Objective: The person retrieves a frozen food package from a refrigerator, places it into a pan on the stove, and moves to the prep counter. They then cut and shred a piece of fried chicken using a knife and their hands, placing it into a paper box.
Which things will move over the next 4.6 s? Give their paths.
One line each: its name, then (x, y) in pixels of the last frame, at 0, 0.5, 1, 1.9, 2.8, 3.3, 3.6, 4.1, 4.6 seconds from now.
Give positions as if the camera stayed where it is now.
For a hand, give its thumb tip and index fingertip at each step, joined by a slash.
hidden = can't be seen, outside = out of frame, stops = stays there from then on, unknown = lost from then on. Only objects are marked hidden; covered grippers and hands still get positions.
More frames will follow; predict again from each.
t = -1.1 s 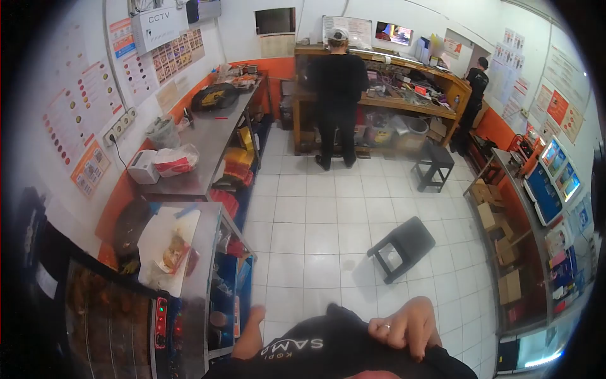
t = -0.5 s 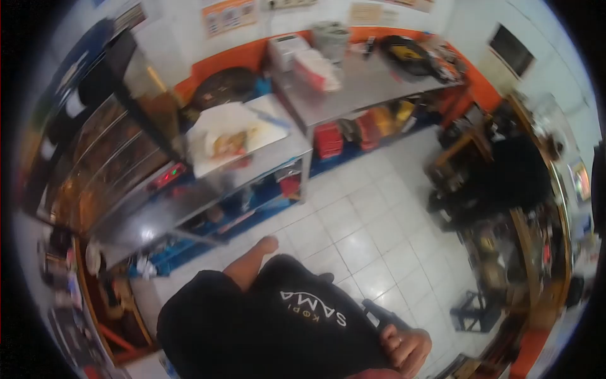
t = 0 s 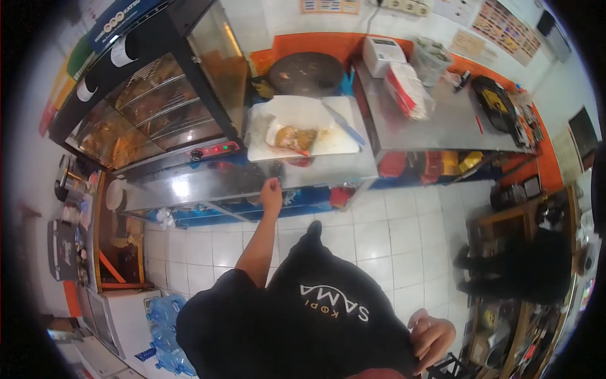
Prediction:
left hand: (278, 183)/(277, 181) (250, 141)/(244, 137) (197, 115)/(178, 124) (274, 190)/(276, 173) (232, 213)/(235, 203) (245, 213)/(251, 205) (246, 225)/(255, 222) (282, 237)/(288, 233) (309, 245)/(317, 240)
right hand: (417, 366)/(414, 371) (344, 191)/(339, 182) (320, 170)/(319, 166) (282, 277)/(279, 273) (221, 341)/(220, 331) (248, 343)/(234, 326) (220, 291)/(209, 266) (204, 292)/(196, 275) (273, 263)/(263, 259)

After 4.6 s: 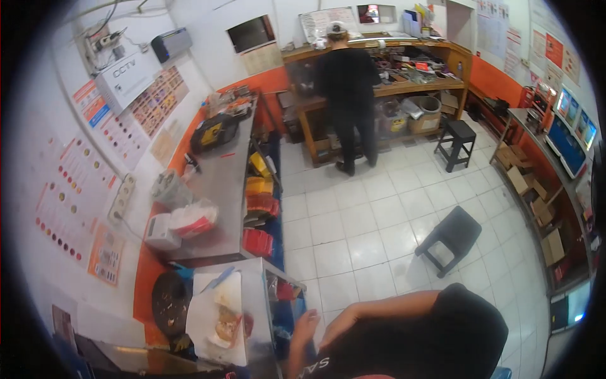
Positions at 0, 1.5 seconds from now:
left hand: (318, 317)/(315, 311) (373, 189)/(372, 193)
right hand: (324, 345)/(326, 354) (429, 142)/(423, 153)

